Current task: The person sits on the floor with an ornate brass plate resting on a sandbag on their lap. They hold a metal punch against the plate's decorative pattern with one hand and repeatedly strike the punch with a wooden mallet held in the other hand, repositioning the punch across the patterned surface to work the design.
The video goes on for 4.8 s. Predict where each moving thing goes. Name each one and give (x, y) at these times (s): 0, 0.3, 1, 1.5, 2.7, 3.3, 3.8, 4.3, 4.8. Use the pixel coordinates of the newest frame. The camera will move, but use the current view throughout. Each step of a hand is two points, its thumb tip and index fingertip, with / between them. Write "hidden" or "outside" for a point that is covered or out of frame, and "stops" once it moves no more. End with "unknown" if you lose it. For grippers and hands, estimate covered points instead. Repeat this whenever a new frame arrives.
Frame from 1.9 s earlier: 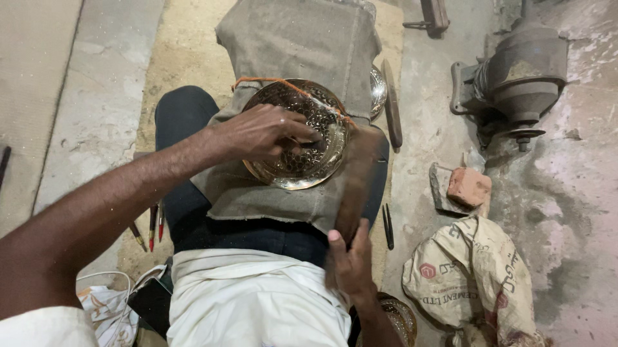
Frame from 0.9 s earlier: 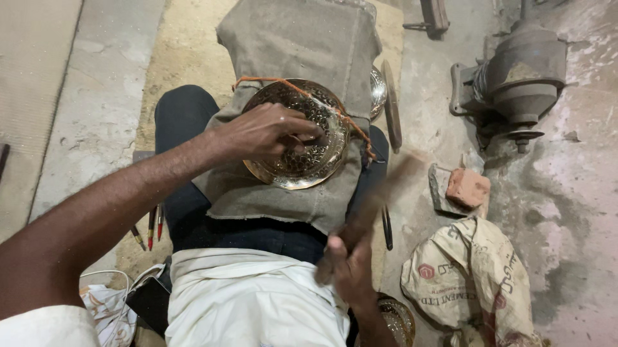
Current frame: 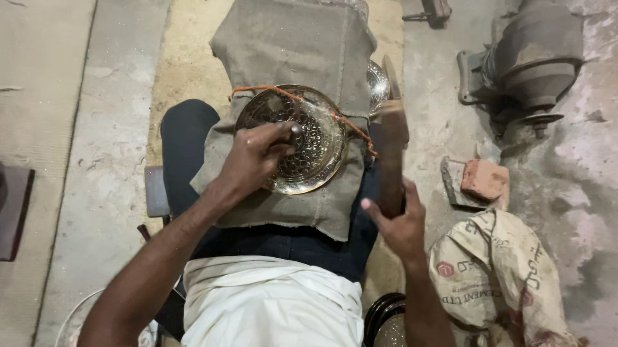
wooden stick mallet: (391, 159) (380, 131) (328, 130) (328, 133) (337, 117) (324, 133) (325, 123) (332, 131) (330, 132)
small metal punch: (295, 133) (293, 134) (279, 140) (281, 141) (290, 135) (286, 138) (274, 140) (267, 149) (267, 148)
left hand: (288, 147)/(297, 128) (276, 145)/(296, 125) (279, 146)/(288, 130) (273, 147)/(287, 128) (274, 148)/(292, 131) (274, 149)/(289, 133) (274, 153)/(280, 133) (268, 155)/(276, 143) (279, 152)/(280, 139)
right hand: (364, 202)/(388, 175) (377, 165)/(399, 138) (351, 163)/(348, 128) (361, 161)/(355, 129) (340, 157)/(357, 126) (360, 168)/(357, 133) (361, 161)/(361, 124) (356, 145)/(348, 127) (355, 142)/(347, 125)

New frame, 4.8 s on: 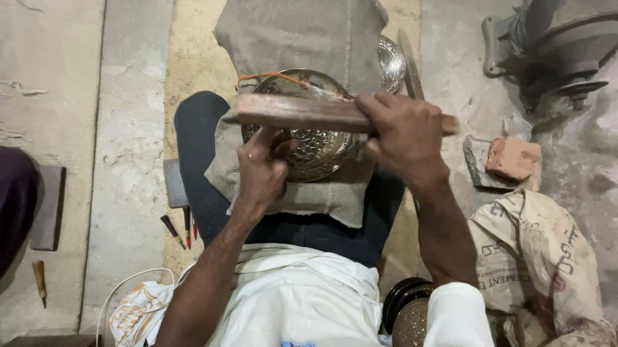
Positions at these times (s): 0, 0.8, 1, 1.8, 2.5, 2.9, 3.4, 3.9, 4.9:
wooden stick mallet: (343, 116) (336, 115) (333, 100) (358, 121) (395, 146) (370, 206) (366, 206) (371, 194) (365, 202)
small metal punch: (280, 136) (286, 129) (286, 129) (287, 135) (313, 134) (323, 155) (321, 164) (320, 146) (324, 146)
left hand: (292, 140)/(292, 126) (291, 143)/(289, 123) (290, 142)/(291, 124) (289, 138)/(293, 127) (304, 147)/(322, 131) (312, 162)/(331, 161) (311, 163)/(329, 167) (306, 147)/(330, 147) (304, 146)/(335, 142)
right hand: (369, 125)/(361, 108) (378, 137)/(366, 112) (370, 141)/(367, 107) (380, 131)/(377, 114) (370, 192)/(379, 167) (355, 231)/(353, 217) (344, 232)/(347, 216) (357, 220)/(359, 210) (360, 227)/(361, 216)

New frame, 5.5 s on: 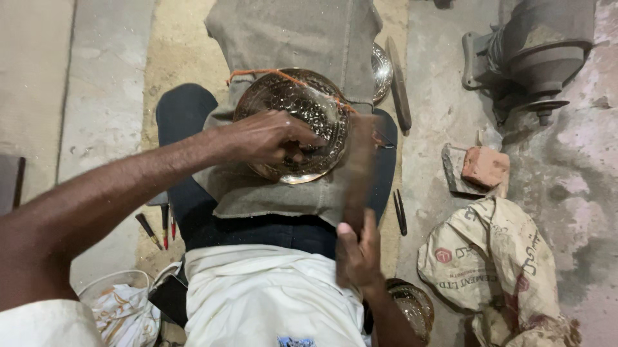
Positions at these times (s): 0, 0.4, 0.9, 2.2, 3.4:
wooden stick mallet: (355, 200) (357, 197) (349, 203) (398, 173) (378, 159)
small metal punch: (310, 146) (309, 147) (313, 160) (305, 136) (308, 136)
left hand: (302, 159)/(325, 148) (296, 155)/(323, 150) (299, 160)/(324, 159) (299, 154)/(314, 129) (292, 148)/(314, 129)
right hand: (342, 226)/(343, 215) (341, 224)/(343, 213) (336, 228)/(341, 215) (382, 185)/(389, 152) (370, 188)/(387, 162)

